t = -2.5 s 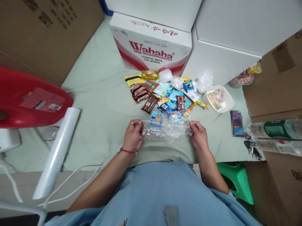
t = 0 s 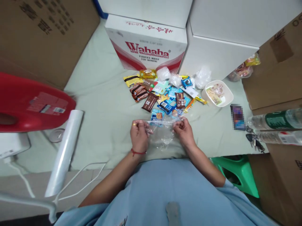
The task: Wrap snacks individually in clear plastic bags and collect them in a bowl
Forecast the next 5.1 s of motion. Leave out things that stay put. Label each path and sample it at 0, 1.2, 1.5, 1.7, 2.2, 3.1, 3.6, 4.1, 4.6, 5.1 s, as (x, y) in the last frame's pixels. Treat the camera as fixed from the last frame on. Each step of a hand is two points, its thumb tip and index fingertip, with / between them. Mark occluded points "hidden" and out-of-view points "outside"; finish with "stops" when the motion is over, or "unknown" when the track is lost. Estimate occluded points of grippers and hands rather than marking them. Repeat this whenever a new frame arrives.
clear plastic wrap sheet: (161, 132) (168, 132) (171, 134) (170, 135) (166, 136) (170, 137) (162, 134) (163, 135) (161, 134) (164, 133)
left hand: (142, 119)/(143, 124) (154, 118)/(155, 121) (167, 130)/(164, 124) (158, 122)/(158, 126) (149, 133)/(147, 125) (160, 126)/(158, 127) (130, 110)/(137, 118) (142, 132)/(138, 136) (138, 132)/(139, 126) (151, 140)/(153, 127)
right hand: (172, 125)/(177, 117) (179, 125)/(179, 127) (180, 126)/(180, 128) (181, 126)/(180, 128) (182, 125)/(181, 126) (183, 127)/(180, 127) (187, 125)/(186, 127) (186, 122)/(185, 124) (183, 123)/(181, 124) (192, 119)/(191, 121)

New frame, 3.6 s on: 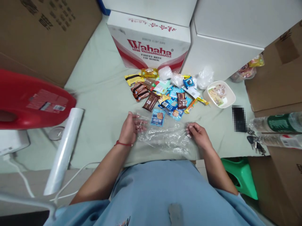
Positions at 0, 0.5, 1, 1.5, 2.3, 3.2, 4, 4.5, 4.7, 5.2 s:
dark brown snack packet: (151, 101) (151, 101) (151, 101) (151, 101) (173, 91) (184, 97) (203, 120) (179, 125) (161, 133) (160, 135)
left hand: (131, 110)/(138, 117) (143, 132)/(138, 136) (139, 132)/(140, 126) (152, 140)/(154, 127) (153, 140)/(154, 128) (151, 139)/(154, 127) (151, 139)/(154, 126) (151, 140)/(153, 127) (150, 140)/(150, 126) (151, 139)/(150, 126)
right hand: (189, 126)/(187, 128) (187, 123)/(186, 125) (184, 123)/(182, 125) (194, 120)/(192, 122) (173, 100)/(176, 93) (184, 103)/(188, 97) (200, 122)/(208, 121) (181, 131)/(177, 119) (164, 138)/(161, 129) (163, 138)/(160, 130)

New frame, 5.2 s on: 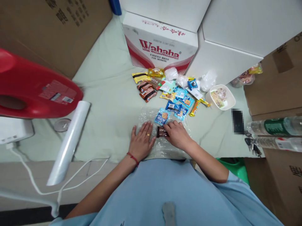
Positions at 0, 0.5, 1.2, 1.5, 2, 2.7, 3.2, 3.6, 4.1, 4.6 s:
clear plastic wrap sheet: (164, 139) (163, 135) (165, 125) (166, 124) (160, 128) (166, 130) (172, 128) (175, 130) (161, 128) (156, 129)
dark brown snack packet: (163, 132) (167, 131) (167, 131) (167, 131) (163, 129) (162, 130) (171, 129) (172, 130) (166, 130) (159, 129)
left hand: (154, 136)/(154, 123) (135, 154)/(148, 146) (132, 123)/(130, 118) (151, 135)/(159, 128) (158, 135)/(165, 130) (154, 126)/(150, 126) (165, 139)/(171, 128) (162, 139)/(172, 127) (155, 138)/(161, 127) (152, 129)/(151, 127)
right hand: (166, 135)/(163, 128) (187, 158)/(180, 150) (187, 115)/(185, 113) (168, 111)/(167, 106) (167, 133)/(164, 135) (164, 138)/(158, 137) (178, 136)/(173, 133) (183, 130)/(182, 131) (161, 126)/(158, 124) (160, 132)/(156, 124)

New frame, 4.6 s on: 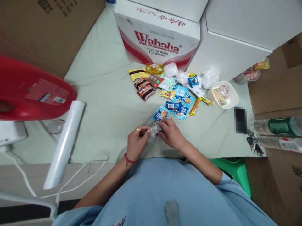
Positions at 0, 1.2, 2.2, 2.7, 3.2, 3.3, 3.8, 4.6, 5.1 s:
clear plastic wrap sheet: (155, 130) (171, 124) (233, 94) (228, 91) (224, 88) stops
dark brown snack packet: (158, 129) (173, 127) (233, 94) (228, 91) (224, 88) stops
clear plastic wrap sheet: (183, 77) (183, 77) (183, 77) (183, 77) (183, 77) (183, 77) (182, 76) (185, 115) (181, 117)
left hand: (151, 129)/(150, 128) (172, 128)/(169, 122) (163, 124)/(159, 122) (147, 131)/(145, 129) (142, 131)/(142, 129) (141, 131)/(142, 129) (141, 130)/(143, 128) (174, 113)/(171, 112) (175, 115)/(168, 118)
right hand: (159, 133)/(155, 124) (177, 131)/(171, 123) (233, 94)/(232, 91) unknown

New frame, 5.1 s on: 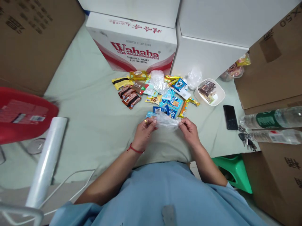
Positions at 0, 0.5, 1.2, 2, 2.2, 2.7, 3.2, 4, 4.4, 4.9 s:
clear plastic wrap sheet: (167, 122) (160, 123) (165, 122) (162, 122) (166, 126) (165, 126) (154, 133) (174, 145) (174, 144) (158, 146)
left hand: (158, 121)/(154, 124) (154, 119)/(149, 123) (158, 127)/(154, 129) (150, 125)/(149, 130) (147, 124)/(144, 130) (152, 131)/(145, 136) (137, 140)/(133, 123) (146, 131)/(150, 127) (170, 137)/(169, 135) (134, 136)/(136, 139)
right hand: (178, 123)/(180, 128) (169, 133)/(167, 130) (176, 124)/(177, 125) (168, 128)/(168, 128) (185, 128)/(186, 129) (179, 128)/(178, 120) (157, 142)/(151, 142) (202, 156)/(195, 154) (178, 141)/(180, 134) (178, 132)/(178, 134)

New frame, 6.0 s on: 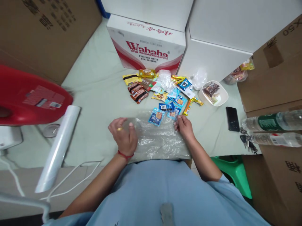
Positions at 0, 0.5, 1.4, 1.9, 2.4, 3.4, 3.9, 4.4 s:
red-brown snack packets with black stripes: (138, 92) (138, 92) (138, 92) (138, 95) (145, 106) (162, 132) (158, 133) (158, 132)
left hand: (133, 124)/(132, 120) (147, 132)/(147, 121) stops
right hand: (178, 116)/(176, 118) (182, 121)/(183, 120) (154, 99)/(149, 99) (139, 92)/(131, 88) unknown

